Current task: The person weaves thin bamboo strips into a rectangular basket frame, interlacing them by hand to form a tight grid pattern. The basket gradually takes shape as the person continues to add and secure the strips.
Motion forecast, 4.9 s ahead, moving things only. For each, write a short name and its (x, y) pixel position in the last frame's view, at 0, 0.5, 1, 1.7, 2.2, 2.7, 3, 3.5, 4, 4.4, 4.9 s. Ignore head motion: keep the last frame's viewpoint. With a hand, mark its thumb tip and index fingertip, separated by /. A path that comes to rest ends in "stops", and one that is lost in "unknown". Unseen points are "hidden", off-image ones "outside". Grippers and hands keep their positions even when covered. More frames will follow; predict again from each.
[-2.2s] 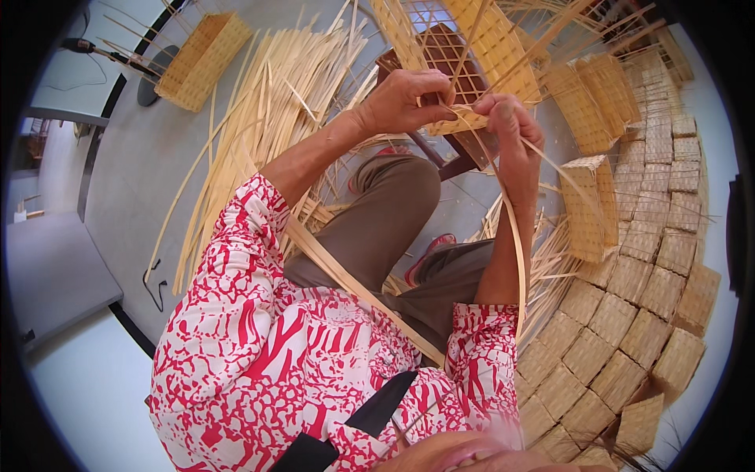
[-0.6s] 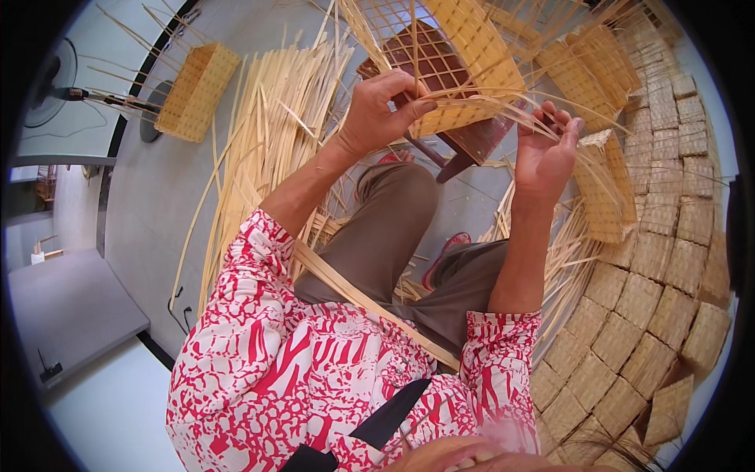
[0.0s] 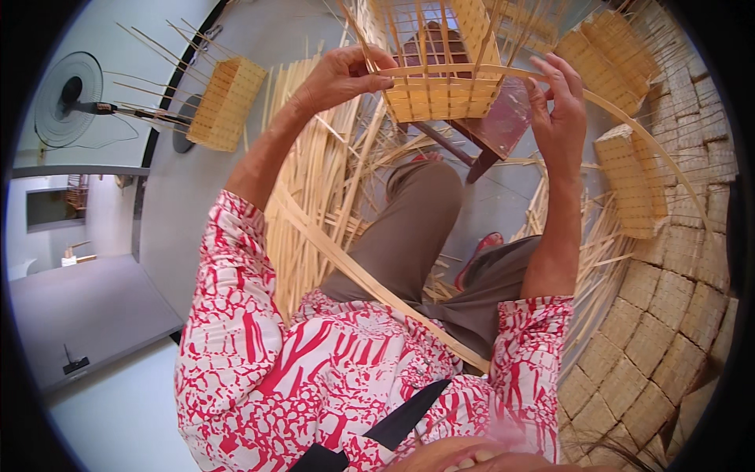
unfinished rectangular bamboo basket: (436, 57) (447, 77) (447, 67) (488, 79) (496, 82) (494, 85) (497, 88) (487, 76) (474, 75) (466, 72) (460, 57)
wide bamboo weaving strip: (566, 86) (524, 88) (519, 92) (533, 115) (564, 121) (586, 129) (574, 130) (552, 117) (529, 122) (530, 115) (562, 141)
left hand: (391, 82)/(388, 78) (401, 87)/(397, 86) (414, 110)/(366, 66) (422, 46)/(416, 24) (455, 99)/(453, 98) (440, 105)/(442, 101) (443, 108)/(439, 105) (428, 103)/(415, 51) (402, 40)/(402, 22) (389, 47)/(373, 33) (473, 93)/(469, 86)
right hand: (530, 79)/(535, 59) (529, 81)/(534, 83) (533, 90)/(532, 86) (541, 123)/(540, 114) (585, 129)/(581, 116) (579, 133)/(575, 118) (579, 137)/(575, 127) (565, 128)/(560, 119) (525, 125)/(523, 113) (518, 112)/(515, 102) (490, 103)/(484, 93)

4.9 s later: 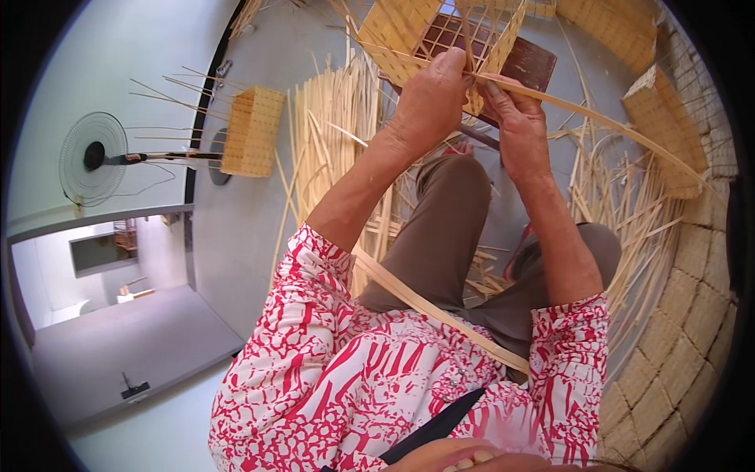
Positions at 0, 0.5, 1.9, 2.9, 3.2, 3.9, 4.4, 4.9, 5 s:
unfinished rectangular bamboo basket: (446, 41) (435, 44) (438, 73) (438, 13) (433, 16) (429, 14) (426, 20) (432, 26) (432, 26)
wide bamboo weaving strip: (578, 109) (582, 96) (571, 75) (579, 36) (557, 43) (522, 138) (540, 168) (526, 50) (508, 19)
thin bamboo weaving strip: hidden hidden hidden hidden hidden hidden (553, 91) (513, 80) (514, 81)
left hand: (470, 76)/(464, 70) (460, 80)/(454, 78) (453, 141)/(456, 134) (442, 111)/(427, 102) (432, 99)/(414, 96) (444, 107)/(431, 93) (436, 105)/(426, 90) (431, 90)/(425, 84) (431, 90)/(425, 85)
right hand: (491, 83)/(483, 74) (486, 81)/(474, 75) (464, 129)/(496, 106) (461, 82)/(477, 75) (487, 81)/(478, 77) (462, 105)/(436, 62) (469, 47)/(466, 37) (521, 47)/(503, 51) (523, 49)/(505, 53)

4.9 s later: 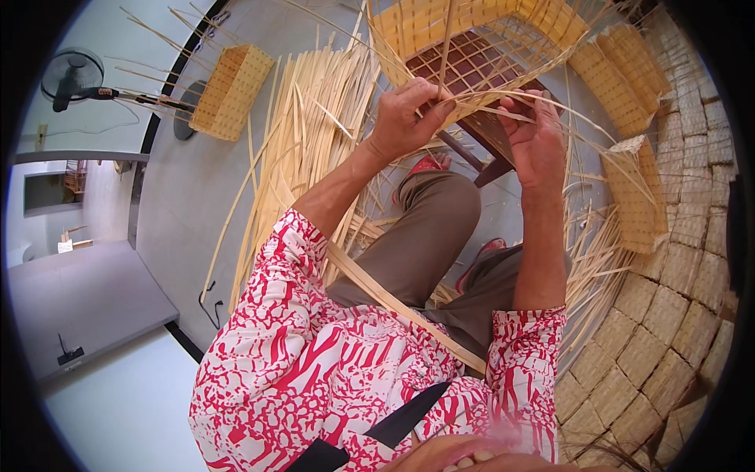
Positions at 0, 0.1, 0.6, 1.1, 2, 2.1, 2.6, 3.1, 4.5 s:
unfinished rectangular bamboo basket: (474, 50) (474, 50) (479, 51) (485, 58) (483, 58) (481, 55) (483, 50) (499, 63) (516, 48)
wide bamboo weaving strip: (549, 101) (544, 70) (559, 72) (553, 85) (537, 100) (537, 96) (533, 97) (546, 118) (570, 183)
left hand: (452, 106)/(448, 99) (451, 106)/(448, 100) (445, 111)/(439, 100) (397, 96)/(390, 94) (402, 89)/(400, 87) (403, 83)/(396, 70) (397, 104)/(384, 94) (400, 56)/(375, 29) (507, 101)/(508, 94)
right hand: (543, 96)/(526, 93) (544, 97)/(527, 95) (495, 119)/(500, 79) (539, 87)/(532, 81) (538, 105)/(540, 100) (538, 102)/(540, 98) (529, 100)/(531, 96) (540, 120)/(539, 114) (548, 96)/(539, 69)

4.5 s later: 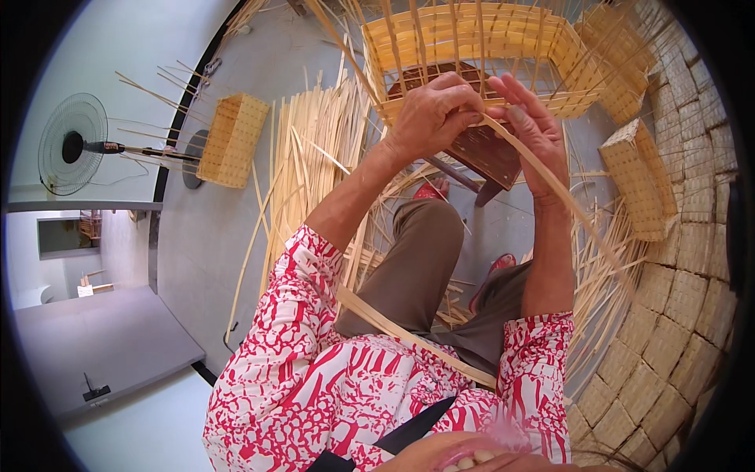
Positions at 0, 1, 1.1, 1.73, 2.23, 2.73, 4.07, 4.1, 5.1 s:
unfinished rectangular bamboo basket: (478, 61) (475, 62) (479, 63) (470, 76) (461, 76) (462, 74) (447, 89) (447, 90) (437, 79)
wide bamboo weaving strip: (554, 183) (571, 92) (569, 99) (544, 121) (578, 160) (560, 257) (554, 151) (558, 158) (580, 204)
left hand: (480, 115)/(479, 108) (482, 95)/(482, 92) (483, 99)/(485, 94) (425, 111)/(419, 96) (480, 120)/(480, 112) (482, 121)/(484, 117) (433, 108)/(431, 95) (428, 112)/(424, 99) (508, 128)/(507, 118)
right hand: (516, 102)/(505, 77) (518, 126)/(514, 116) (510, 126)/(511, 114) (555, 132)/(550, 128) (573, 144)/(568, 135) (498, 132)/(506, 78) (560, 161)/(561, 146) (564, 164)/(565, 149) (561, 132)/(552, 97)

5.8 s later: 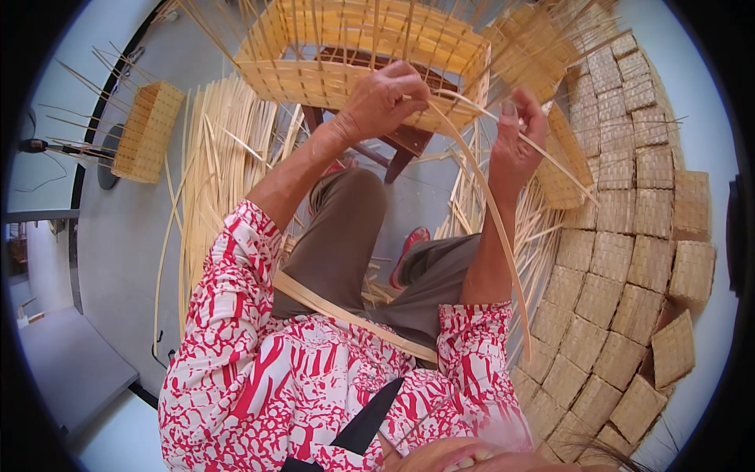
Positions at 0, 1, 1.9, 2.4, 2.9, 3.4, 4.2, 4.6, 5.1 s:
unfinished rectangular bamboo basket: (368, 57) (364, 55) (355, 54) (367, 64) (365, 67) (384, 97) (386, 116) (369, 64) (366, 48)
wide bamboo weaving strip: (492, 206) (525, 117) (480, 96) (441, 97) (505, 155) (516, 154) (502, 119) (438, 80) (466, 125)
thin bamboo weaving strip: (519, 136) (502, 143) hidden hidden hidden hidden hidden hidden hidden
left hand: (425, 104)/(424, 96) (429, 71)/(423, 66) (385, 65)/(395, 63) (368, 68)/(379, 64) (403, 110)/(409, 101) (397, 131)/(405, 127) (375, 144)/(383, 132) (355, 102)/(356, 98) (366, 104)/(365, 95)
right hand: (505, 108)/(515, 97) (529, 133)/(521, 120) (491, 109)/(496, 94) (452, 103)/(451, 97) (423, 115)/(425, 112) (424, 136)/(442, 127) (395, 143)/(429, 134) (429, 102)/(427, 95) (457, 87)/(440, 77)

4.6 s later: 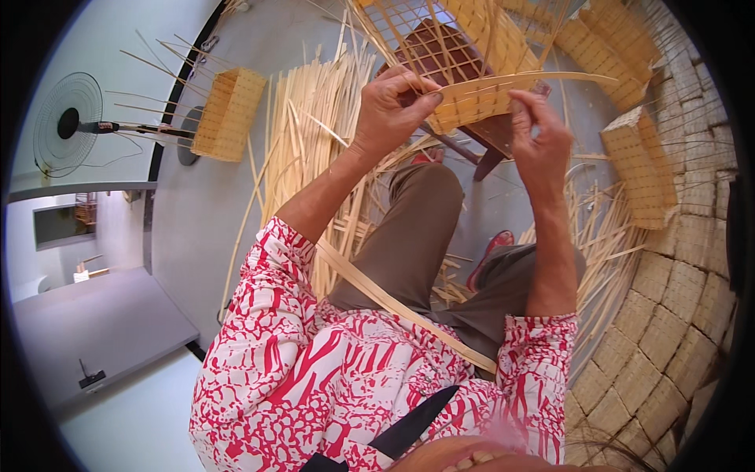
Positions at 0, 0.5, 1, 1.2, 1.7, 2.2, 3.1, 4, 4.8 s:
unfinished rectangular bamboo basket: (451, 57) (445, 39) (435, 30) (440, 38) (440, 39) (453, 38) (455, 49) (452, 94) (453, 62)
wide bamboo weaving strip: (525, 77) (556, 130) (550, 205) (542, 174) (552, 176) (561, 175) (543, 64) (511, 100) (487, 99)
thin bamboo weaving strip: hidden hidden (543, 136) (583, 130) (584, 131) (602, 111) (572, 105) hidden hidden
left hand: (438, 97)/(439, 92) (450, 99)/(448, 90) (454, 108)/(449, 98) (454, 104)/(451, 94) (449, 108)/(446, 99) (453, 108)/(451, 96) (448, 82)/(444, 79) (404, 79)/(399, 78) (395, 96)/(380, 65)
right hand: (517, 101)/(514, 93) (545, 86)/(526, 74) (478, 122)/(478, 103) (531, 82)/(516, 77) (517, 76)/(512, 39) (582, 85)/(575, 70) (576, 80)/(576, 64) (539, 108)/(536, 99) (501, 110)/(500, 102)

